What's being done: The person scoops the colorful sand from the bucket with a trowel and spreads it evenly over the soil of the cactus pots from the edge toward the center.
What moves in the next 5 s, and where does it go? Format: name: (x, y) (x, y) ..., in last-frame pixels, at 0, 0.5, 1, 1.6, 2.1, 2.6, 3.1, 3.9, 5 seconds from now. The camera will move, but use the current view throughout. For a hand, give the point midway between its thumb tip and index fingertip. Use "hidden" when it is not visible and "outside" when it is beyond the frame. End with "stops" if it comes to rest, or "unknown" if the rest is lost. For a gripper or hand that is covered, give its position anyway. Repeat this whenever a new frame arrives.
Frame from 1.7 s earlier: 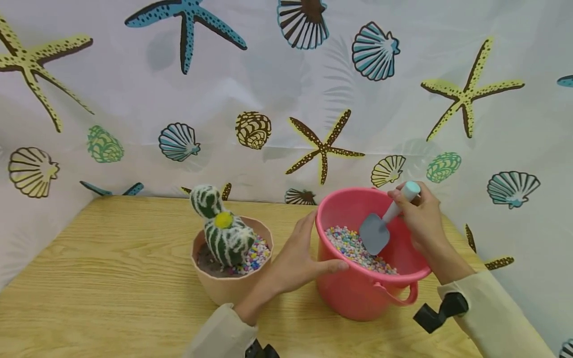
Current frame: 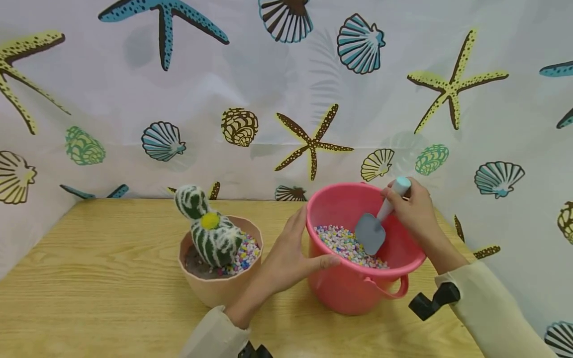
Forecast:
light blue plastic trowel: (383, 213) (376, 213) (370, 212) (369, 214) (369, 214) (371, 214) (372, 209) (375, 204) (349, 201)
right hand: (363, 186) (364, 183) (368, 183) (373, 183) (373, 184) (378, 185) (387, 184) (388, 180) (364, 176)

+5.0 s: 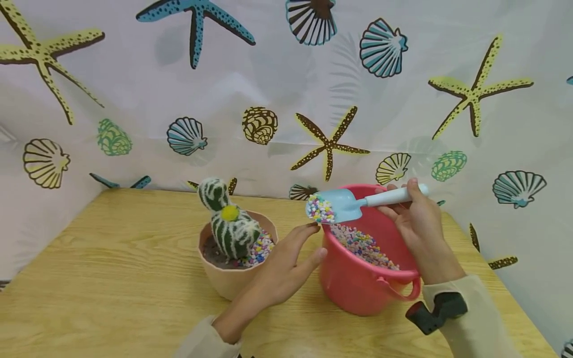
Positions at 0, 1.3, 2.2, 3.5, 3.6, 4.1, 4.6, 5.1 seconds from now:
light blue plastic trowel: (365, 202) (335, 202) (330, 204) (329, 204) (328, 204) (327, 206) (324, 210) (322, 211)
left hand: (305, 230) (251, 261) (214, 245) (217, 235) (216, 236) (217, 235) (226, 238) (225, 236)
right hand: (382, 178) (353, 176) (347, 177) (344, 178) (343, 179) (342, 179) (336, 180) (331, 180)

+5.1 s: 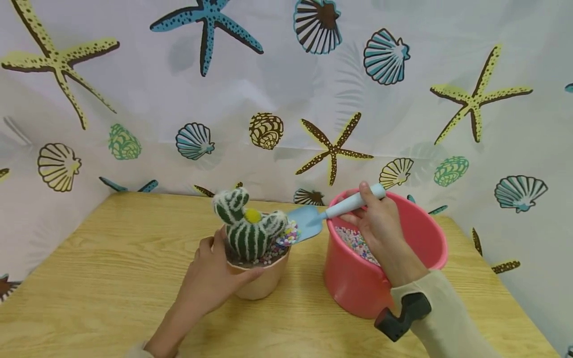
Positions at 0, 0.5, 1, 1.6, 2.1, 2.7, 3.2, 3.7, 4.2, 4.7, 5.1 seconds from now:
light blue plastic trowel: (328, 214) (326, 216) (326, 216) (313, 220) (312, 218) (325, 209) (341, 202) (359, 197) (383, 193) (401, 195) (406, 204)
left hand: (233, 238) (231, 239) (232, 237) (233, 238) (232, 236) (230, 239) (227, 247) (229, 259) (233, 262) (260, 269) (283, 265)
right hand: (337, 183) (331, 182) (329, 179) (311, 183) (308, 182) (324, 172) (343, 166) (364, 162) (389, 159) (405, 163) (408, 172)

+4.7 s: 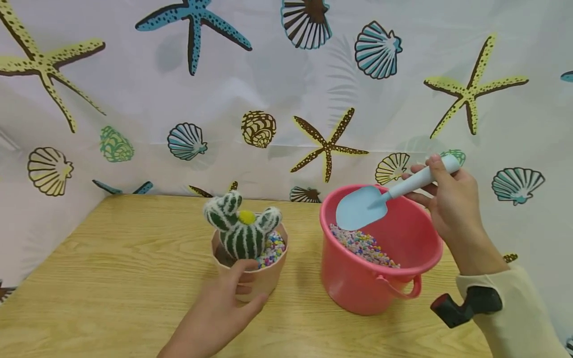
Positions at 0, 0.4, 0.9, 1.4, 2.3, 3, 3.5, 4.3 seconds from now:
light blue plastic trowel: (394, 192) (399, 201) (402, 206) (402, 207) (395, 215) (383, 212) (395, 210) (378, 212)
left hand: (253, 270) (276, 265) (294, 244) (299, 231) (316, 224) stops
right hand: (398, 159) (401, 168) (399, 172) (390, 176) (371, 186) (372, 180) (375, 182) (379, 182)

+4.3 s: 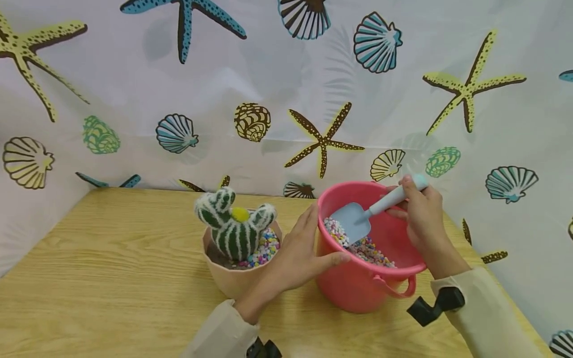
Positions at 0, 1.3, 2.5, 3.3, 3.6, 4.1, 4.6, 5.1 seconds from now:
light blue plastic trowel: (374, 210) (379, 212) (390, 203) (374, 199) (363, 200) (349, 202) (340, 205) (336, 206)
left hand: (314, 221) (313, 221) (308, 224) (287, 230) (282, 234) (269, 245) (249, 253) (215, 250)
right hand: (376, 179) (390, 185) (401, 180) (387, 174) (380, 175) (366, 175) (359, 176) (354, 177)

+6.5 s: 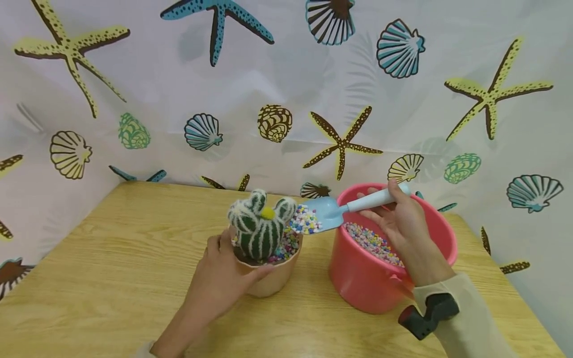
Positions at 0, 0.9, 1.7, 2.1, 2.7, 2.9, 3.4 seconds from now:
light blue plastic trowel: (347, 208) (344, 208) (342, 208) (335, 208) (325, 199) (323, 206) (322, 201)
left hand: (240, 236) (246, 231) (252, 230) (250, 230) (244, 231) stops
right hand: (366, 179) (362, 179) (355, 178) (340, 174) (322, 166) (316, 171) (313, 169)

